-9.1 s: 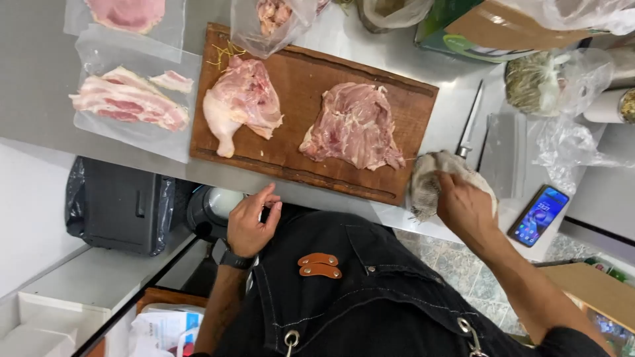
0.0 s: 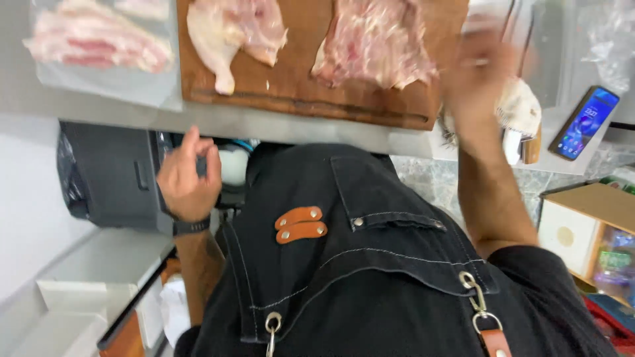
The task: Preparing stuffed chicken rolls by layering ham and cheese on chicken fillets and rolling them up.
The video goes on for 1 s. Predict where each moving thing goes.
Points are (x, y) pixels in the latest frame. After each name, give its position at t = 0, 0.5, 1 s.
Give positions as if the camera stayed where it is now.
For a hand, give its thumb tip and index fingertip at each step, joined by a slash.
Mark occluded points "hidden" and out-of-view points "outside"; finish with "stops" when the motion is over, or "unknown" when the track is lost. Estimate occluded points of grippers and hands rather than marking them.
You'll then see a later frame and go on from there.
left hand: (210, 147)/(195, 129) (235, 174)/(213, 156) (262, 197)/(242, 187)

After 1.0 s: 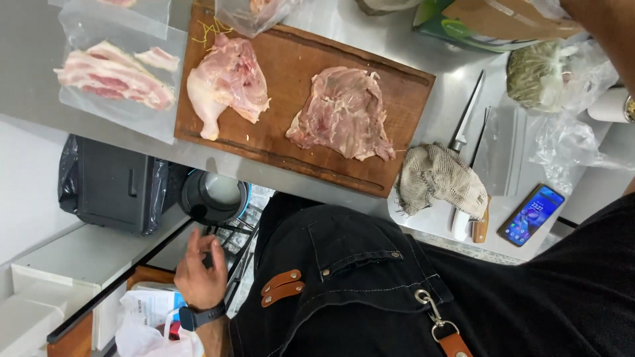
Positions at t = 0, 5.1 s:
left hand: (214, 242)/(195, 232) (208, 219)/(196, 205)

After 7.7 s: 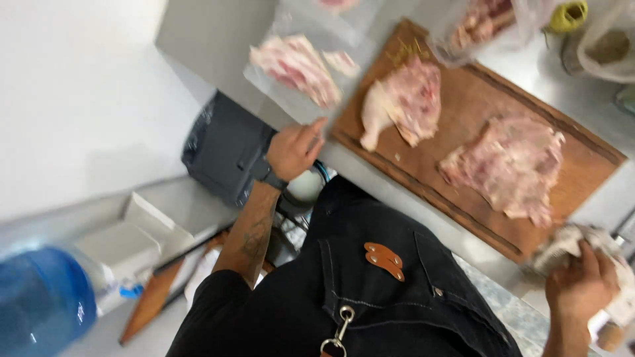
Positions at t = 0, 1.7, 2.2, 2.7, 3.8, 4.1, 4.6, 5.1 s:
round pink ham slice: (335, 3) outside outside (319, 6) (365, 50) (463, 189) (504, 187) (501, 175)
left hand: (323, 141)/(327, 121) outside unknown
right hand: (565, 265)/(581, 239) (433, 246)/(457, 230) (436, 246)/(460, 232) (436, 247)/(460, 232) (425, 226)/(455, 211) (464, 228)/(487, 204) (529, 204)/(567, 182) (529, 190)/(532, 184)

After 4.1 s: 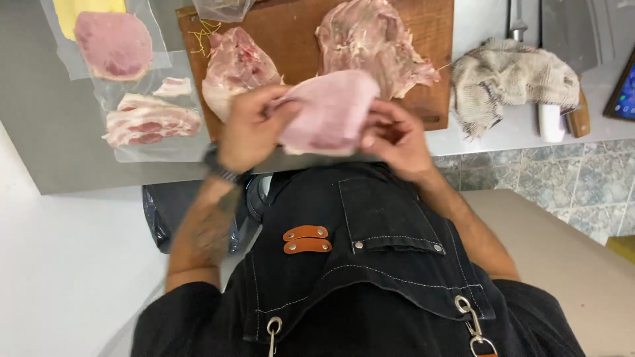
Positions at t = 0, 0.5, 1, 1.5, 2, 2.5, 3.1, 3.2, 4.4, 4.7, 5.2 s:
round pink ham slice: (327, 112) (367, 79) (363, 69) (362, 72) (361, 71) (365, 71) (366, 76) (367, 79) (362, 70) stops
left hand: (299, 106)/(303, 96) (351, 74)/(362, 70) (338, 70)/(332, 52) (335, 67)/(329, 60) (329, 63)/(330, 52) (330, 60)/(334, 56) (330, 83)/(332, 81) (327, 86)/(332, 84) (376, 120)/(366, 77) (377, 122)/(364, 79) (372, 121)/(365, 74)
right hand: (364, 142)/(368, 104) (403, 74)/(411, 29) (392, 62)/(393, 55) (391, 59)/(402, 56) (393, 56)/(403, 50) (387, 53)/(395, 15) (383, 82)/(393, 74) (381, 90)/(393, 79) (385, 90)/(367, 69) (380, 91)/(367, 71) (387, 93)/(369, 71)

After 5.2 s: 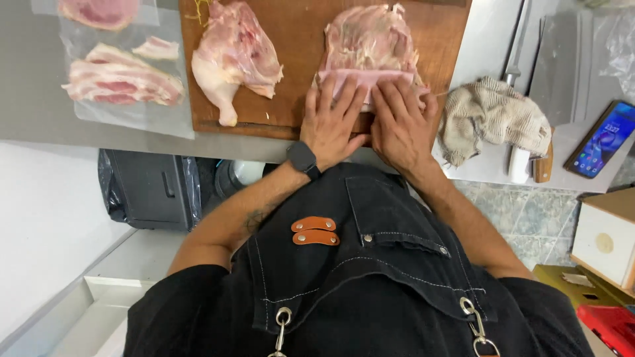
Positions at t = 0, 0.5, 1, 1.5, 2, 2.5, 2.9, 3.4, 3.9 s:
round pink ham slice: (98, 10) (98, 10) (98, 10) outside outside (88, 14) stops
beige striped kitchen towel: (493, 118) (493, 118) (492, 119) (452, 107) (358, 108) stops
left hand: (363, 131)/(366, 86) (338, 103)/(330, 72) (255, 145)/(252, 134) outside outside (51, 3)/outside outside outside outside
right hand: (385, 112)/(373, 86) (394, 109)/(386, 99) (471, 117)/(468, 92) (460, 101)/(468, 108) (120, 6)/outside (110, 2)/outside outside outside outside

